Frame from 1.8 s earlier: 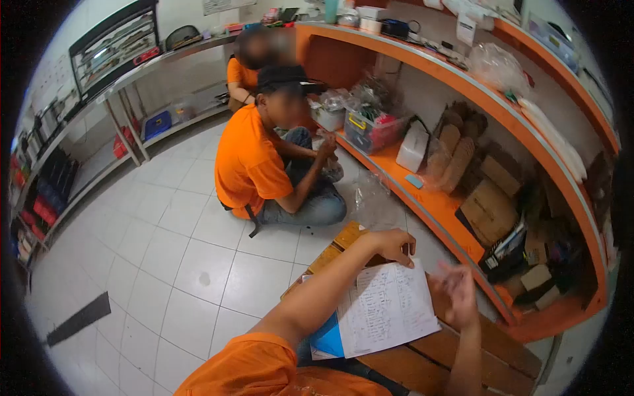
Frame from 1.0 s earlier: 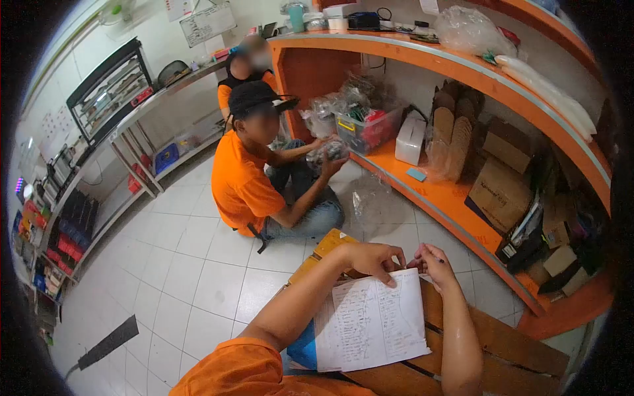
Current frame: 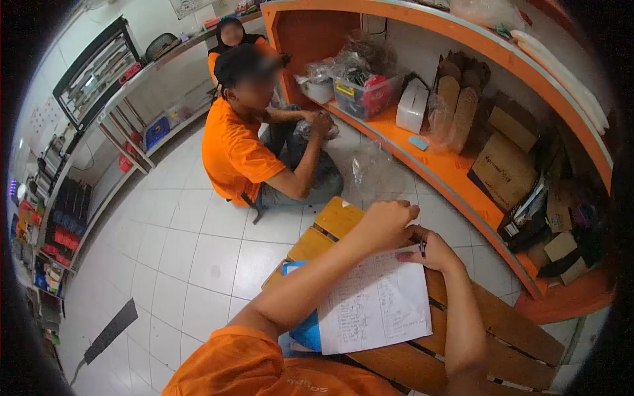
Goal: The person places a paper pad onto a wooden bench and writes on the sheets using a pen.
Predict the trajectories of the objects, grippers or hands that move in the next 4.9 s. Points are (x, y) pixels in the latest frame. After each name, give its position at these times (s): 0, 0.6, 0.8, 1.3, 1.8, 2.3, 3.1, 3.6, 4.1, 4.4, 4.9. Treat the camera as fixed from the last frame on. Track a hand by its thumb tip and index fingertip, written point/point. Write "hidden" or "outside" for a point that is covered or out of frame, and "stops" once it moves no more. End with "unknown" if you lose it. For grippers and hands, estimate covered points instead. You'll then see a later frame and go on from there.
blue pen: (423, 247) (423, 246) (423, 247) (423, 246) (422, 246) (424, 246) (437, 234) (436, 238) (434, 238) stops
right hand: (399, 259)/(405, 236) (400, 261)/(409, 242) (400, 261)/(409, 244) (400, 261)/(406, 242) (400, 261)/(404, 240) (401, 260)/(405, 241) (421, 226)/(415, 231) (418, 229)/(411, 232) stops

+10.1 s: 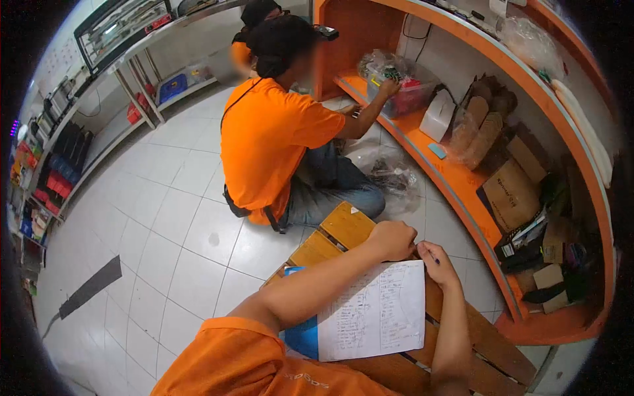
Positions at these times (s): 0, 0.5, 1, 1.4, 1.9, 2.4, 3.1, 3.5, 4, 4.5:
blue pen: (433, 256) (431, 258) (451, 260) (453, 252) stops
left hand: (413, 246)/(405, 242) (417, 247)/(409, 243) (420, 242)/(416, 237) (426, 242)/(435, 232) (427, 246)/(435, 238) (423, 243)/(430, 236) (420, 244)/(425, 242) stops
right hand: (419, 246)/(417, 257) (418, 250)/(414, 255) (442, 237)/(437, 237) (443, 237)/(437, 239) (445, 237)/(438, 237) (452, 237)/(443, 241) (448, 233)/(441, 240) stops

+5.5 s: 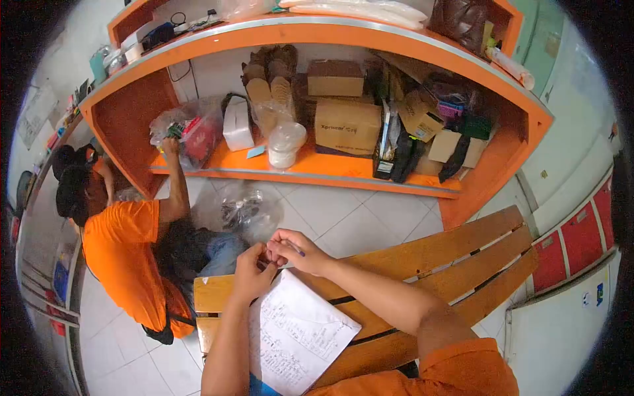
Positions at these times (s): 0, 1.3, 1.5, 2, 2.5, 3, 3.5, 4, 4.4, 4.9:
blue pen: (295, 248) (296, 241) (299, 241) (304, 233) (299, 236) stops
right hand: (269, 244)/(271, 252) (276, 239)/(277, 245) (277, 236)/(277, 243) (280, 228)/(281, 239) (277, 232)/(279, 240) (276, 234)/(277, 240) stops

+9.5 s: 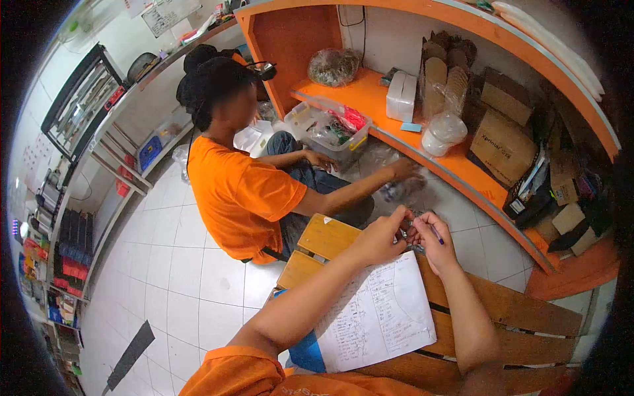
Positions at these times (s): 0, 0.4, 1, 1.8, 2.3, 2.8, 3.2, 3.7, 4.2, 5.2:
left hand: (405, 240)/(410, 219) (404, 239)/(409, 220) (391, 222)/(392, 220) (388, 219)/(390, 215) (390, 221)/(392, 219) (390, 223)/(392, 218) (388, 225)/(391, 217) (391, 224)/(392, 219) (391, 225)/(393, 218) (399, 243)/(393, 220)
right hand: (417, 221)/(414, 228) (418, 220)/(416, 227) (428, 212)/(425, 227) (418, 222)/(416, 233) (421, 219)/(418, 229) (419, 220)/(416, 232) (419, 220)/(416, 232) (418, 222)/(415, 233) (417, 223)/(415, 234) (352, 166)/(353, 145)

